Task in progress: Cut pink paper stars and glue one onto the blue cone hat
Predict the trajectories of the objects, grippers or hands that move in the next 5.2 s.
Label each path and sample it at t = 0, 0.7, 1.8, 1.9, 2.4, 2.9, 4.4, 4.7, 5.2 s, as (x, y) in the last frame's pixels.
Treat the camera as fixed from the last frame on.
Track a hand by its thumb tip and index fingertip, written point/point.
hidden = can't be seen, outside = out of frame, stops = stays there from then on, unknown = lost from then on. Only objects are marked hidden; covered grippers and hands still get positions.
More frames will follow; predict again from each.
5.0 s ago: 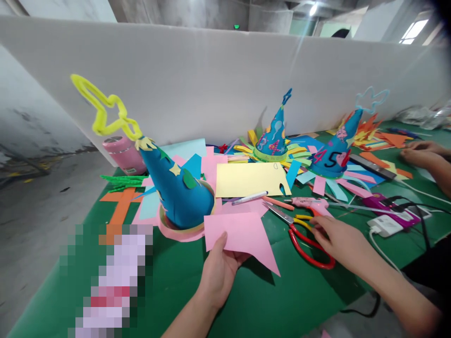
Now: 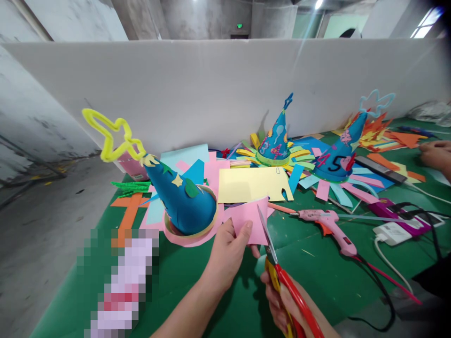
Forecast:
scissors with red and yellow handles: (278, 269) (278, 265) (265, 235) stops
pink paper piece: (248, 222) (248, 226) (235, 241) (236, 243) (240, 244) (240, 252) (245, 259) (251, 279) (238, 233)
left hand: (253, 220)/(257, 233) (256, 223)/(260, 248) (232, 244)/(245, 249) (234, 245)/(247, 250) (229, 242)/(232, 244) (237, 250)/(240, 249) (238, 257)/(243, 261) (248, 266)/(249, 279) (233, 249)/(237, 238)
right hand: (273, 288)/(257, 284) (273, 278)/(263, 280) (270, 233)/(269, 219) (265, 237)/(263, 230) (252, 235)/(252, 238) (266, 228)/(260, 225) (265, 247)/(253, 252) (245, 260)/(246, 260) (243, 239)/(245, 236)

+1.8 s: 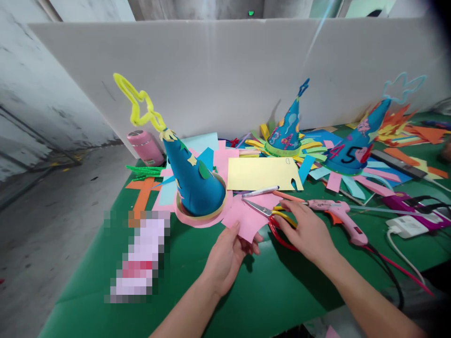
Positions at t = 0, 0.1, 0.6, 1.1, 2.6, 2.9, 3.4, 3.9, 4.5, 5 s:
pink paper piece: (245, 221) (246, 222) (250, 224) (249, 233) (255, 238) (260, 256) (248, 214) (245, 232) (245, 230) (241, 227)
left hand: (242, 223)/(255, 229) (244, 224)/(256, 230) (239, 221)/(242, 224) (246, 230)/(249, 230) (248, 236)/(252, 240) (257, 245)/(258, 257) (243, 228)/(246, 219) (240, 229)/(247, 229) (242, 229)/(255, 229) (244, 229)/(251, 227)
right hand: (279, 217)/(278, 205) (274, 219)/(272, 214) (261, 217)/(262, 220) (275, 212)/(269, 209) (274, 228)/(262, 231) (254, 239)/(255, 239) (253, 219)/(254, 217) (262, 240)/(252, 238) (252, 226)/(259, 234) (248, 231)/(252, 219)

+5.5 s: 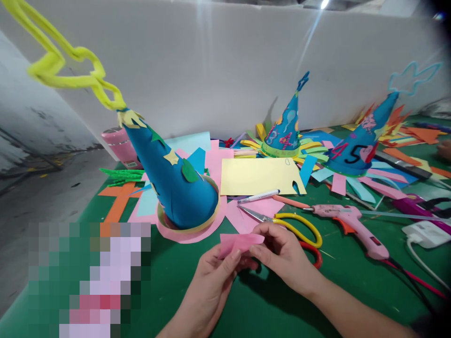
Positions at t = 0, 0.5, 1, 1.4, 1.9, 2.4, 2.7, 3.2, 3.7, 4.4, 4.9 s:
pink paper piece: (240, 243) (236, 249) (239, 252) (238, 253) (235, 255) (236, 257) (236, 257) (237, 255) (235, 251) stops
left hand: (241, 249)/(251, 239) (246, 252)/(250, 257) (249, 254)/(254, 262) (250, 254)/(254, 265) (247, 254)/(253, 258) (248, 255)/(255, 261) (247, 253)/(255, 260) (246, 254)/(254, 259) (244, 251)/(250, 260) (241, 250)/(249, 260) (249, 256)/(249, 256)
right hand: (252, 247)/(252, 244) (253, 248)/(249, 243) (252, 247)/(254, 253) (251, 247)/(257, 256) (252, 249)/(256, 256) (251, 248)/(255, 254) (251, 248)/(256, 255) (251, 248)/(258, 257) (259, 239)/(258, 250) (257, 236)/(258, 251) (252, 241)/(261, 257)

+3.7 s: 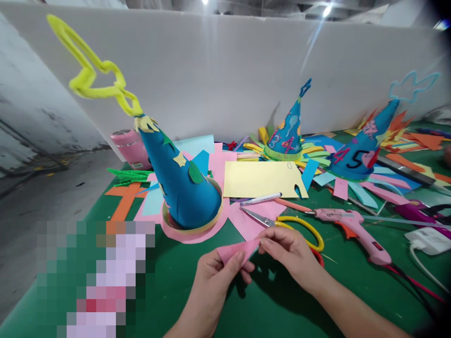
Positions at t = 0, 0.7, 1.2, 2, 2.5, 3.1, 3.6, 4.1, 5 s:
pink paper piece: (237, 252) (237, 252) (237, 252) (237, 241) (232, 242) (231, 242) (237, 236) (232, 240) (233, 241)
left hand: (246, 251)/(252, 260) (244, 250)/(251, 261) (252, 256)/(252, 257) (259, 259)/(256, 258) (248, 251)/(249, 256) (249, 252)/(248, 263) (230, 239)/(231, 252) (250, 254)/(247, 256) (242, 248)/(240, 261)
right hand: (261, 240)/(260, 251) (260, 237)/(260, 252) (255, 242)/(263, 258) (256, 239)/(261, 251) (249, 249)/(252, 261) (248, 251)/(251, 268) (254, 245)/(261, 259) (252, 248)/(256, 263) (250, 254)/(259, 266)

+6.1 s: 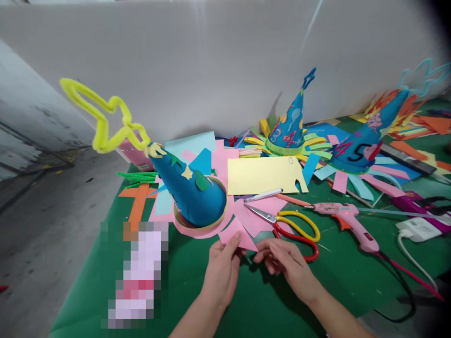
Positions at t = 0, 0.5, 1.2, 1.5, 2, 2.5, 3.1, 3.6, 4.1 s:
scissors with red and yellow handles: (281, 223) (281, 223) (281, 223) (281, 223) (281, 223) (282, 224) (302, 250) (292, 267) (291, 266)
pink paper piece: (237, 236) (237, 235) (256, 247) (255, 254) (251, 248) (257, 234) (248, 224) (243, 228) (246, 228)
left hand: (243, 235)/(243, 241) (246, 239)/(246, 249) (253, 247)/(257, 258) (245, 240)/(245, 251) (251, 244)/(249, 253) (255, 227)/(251, 242) (242, 218)/(244, 225) (244, 219)/(244, 227) (249, 221)/(251, 226)
right hand: (266, 242)/(256, 254) (250, 245)/(252, 260) (257, 240)/(261, 251) (257, 249)/(257, 256) (296, 231)/(293, 227) (298, 224)/(294, 224) (311, 279)/(294, 252) (309, 305)/(284, 273) (301, 286)/(285, 277)

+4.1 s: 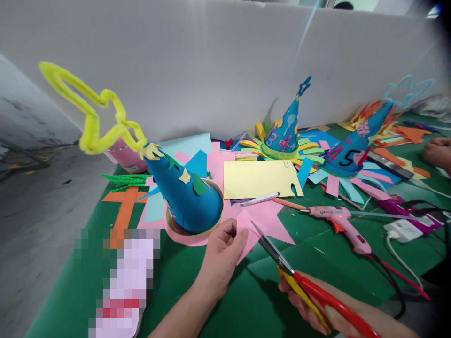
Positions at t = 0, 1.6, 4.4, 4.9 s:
pink paper piece: (247, 235) (249, 235) (254, 249) (256, 253)
left hand: (250, 228)/(251, 232) (253, 228)/(253, 236) (254, 236)/(245, 251) (257, 238)/(247, 253)

